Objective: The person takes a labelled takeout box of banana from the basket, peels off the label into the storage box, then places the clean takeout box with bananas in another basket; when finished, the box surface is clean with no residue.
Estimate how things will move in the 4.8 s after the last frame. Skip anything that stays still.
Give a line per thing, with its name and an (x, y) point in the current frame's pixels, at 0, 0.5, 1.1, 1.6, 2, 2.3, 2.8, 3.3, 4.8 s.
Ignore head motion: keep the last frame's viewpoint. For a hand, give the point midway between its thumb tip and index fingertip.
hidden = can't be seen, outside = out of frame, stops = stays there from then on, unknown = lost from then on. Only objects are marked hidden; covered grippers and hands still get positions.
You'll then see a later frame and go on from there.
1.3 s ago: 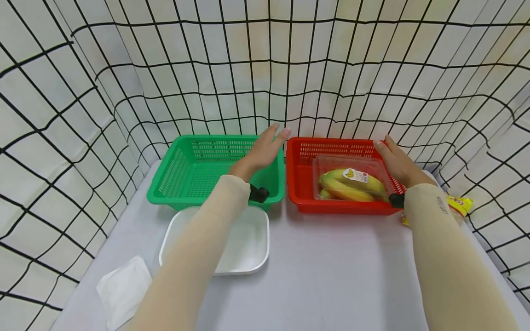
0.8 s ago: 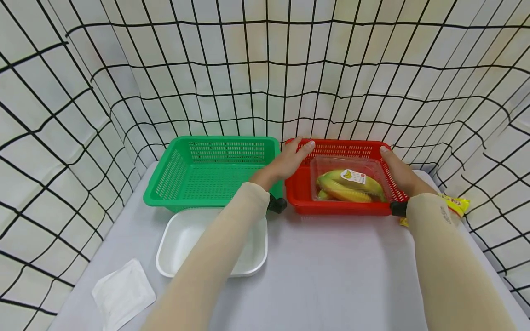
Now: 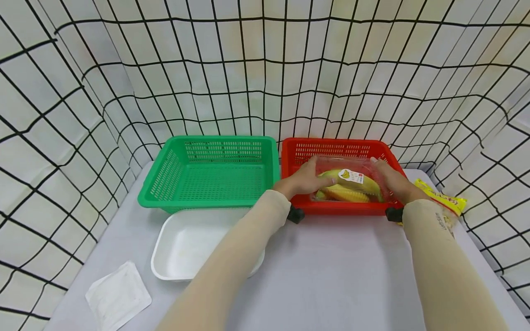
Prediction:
clear plastic box of bananas: (348, 182) (348, 181) (347, 180) (346, 179) (348, 173) (350, 167) (352, 163) (354, 174) (354, 244)
white sticker label with banana picture: (351, 176) (351, 175) (350, 175) (350, 173) (352, 167) (354, 161) (357, 154) (359, 167) (360, 240)
left hand: (315, 167) (314, 172) (312, 174) (313, 172) (313, 165) (313, 159) (314, 153) (312, 164) (304, 242)
right hand: (358, 162) (353, 174) (351, 180) (352, 179) (357, 171) (362, 164) (367, 158) (375, 170) (381, 242)

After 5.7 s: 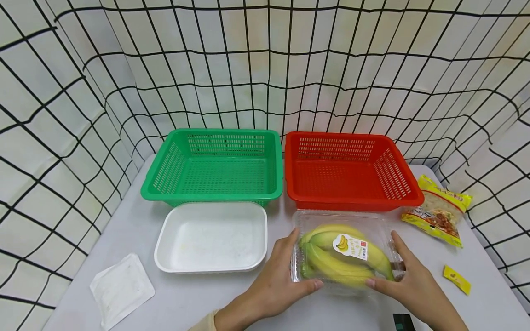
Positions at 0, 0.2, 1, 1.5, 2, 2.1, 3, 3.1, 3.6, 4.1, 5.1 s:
white sticker label with banana picture: (350, 246) (348, 245) (345, 242) (344, 240) stops
right hand: (368, 249) (365, 248) (360, 245) (360, 243) (360, 242) (359, 240) (345, 234) stops

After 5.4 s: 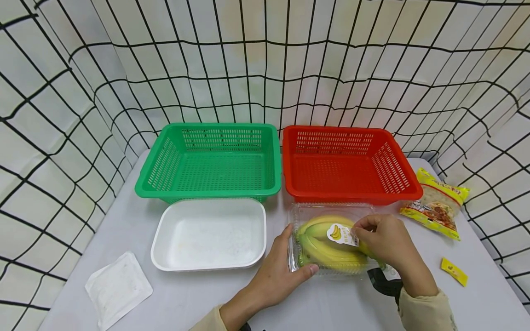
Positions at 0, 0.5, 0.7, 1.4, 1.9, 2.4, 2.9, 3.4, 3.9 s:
white sticker label with banana picture: (342, 234) (343, 234) (342, 234) (342, 234) (339, 233) (336, 233) (330, 231) (325, 235) (292, 226)
right hand: (341, 230) (341, 230) (340, 230) (337, 231) (333, 232) (327, 234) (320, 237) (313, 233) (290, 224)

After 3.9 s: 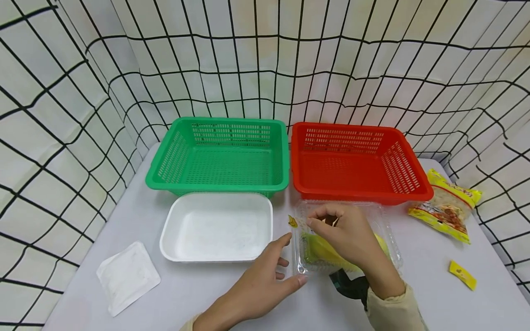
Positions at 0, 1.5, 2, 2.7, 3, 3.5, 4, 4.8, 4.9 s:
white sticker label with banana picture: (299, 222) (238, 232) (235, 232) (228, 234) (228, 239) stops
left hand: (288, 251) (164, 219) (164, 224) stops
right hand: (297, 221) (240, 231) (237, 233) (231, 233) (232, 235) (232, 236) (232, 236) (230, 233) (230, 232)

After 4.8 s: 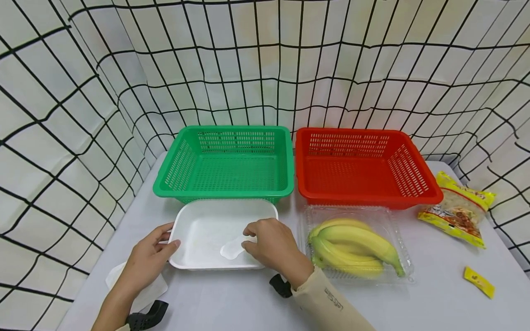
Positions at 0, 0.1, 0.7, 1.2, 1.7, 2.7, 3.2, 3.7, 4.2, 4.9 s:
left hand: (170, 231) (170, 231) (169, 232) (173, 224) (246, 241) (305, 244) (305, 245) (305, 246) (303, 248) (292, 246)
right hand: (236, 238) (236, 238) (237, 235) (279, 220) (352, 220) (379, 240) (376, 247) (375, 248) (379, 251) (380, 247)

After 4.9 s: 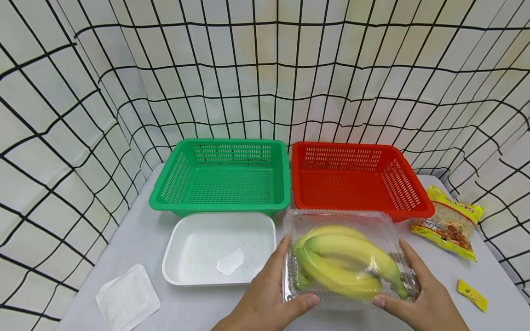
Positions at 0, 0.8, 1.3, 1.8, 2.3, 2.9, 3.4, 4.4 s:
clear plastic box of bananas: (348, 259) (299, 215) (265, 186) (242, 169) (234, 166) (230, 172) (230, 175) (231, 177)
left hand: (290, 258) (245, 215) (215, 186) (200, 166) (194, 164) (195, 171) (195, 174) unknown
right hand: (376, 259) (324, 214) (284, 183) (257, 165) (248, 162) (245, 170) (244, 176) (244, 176)

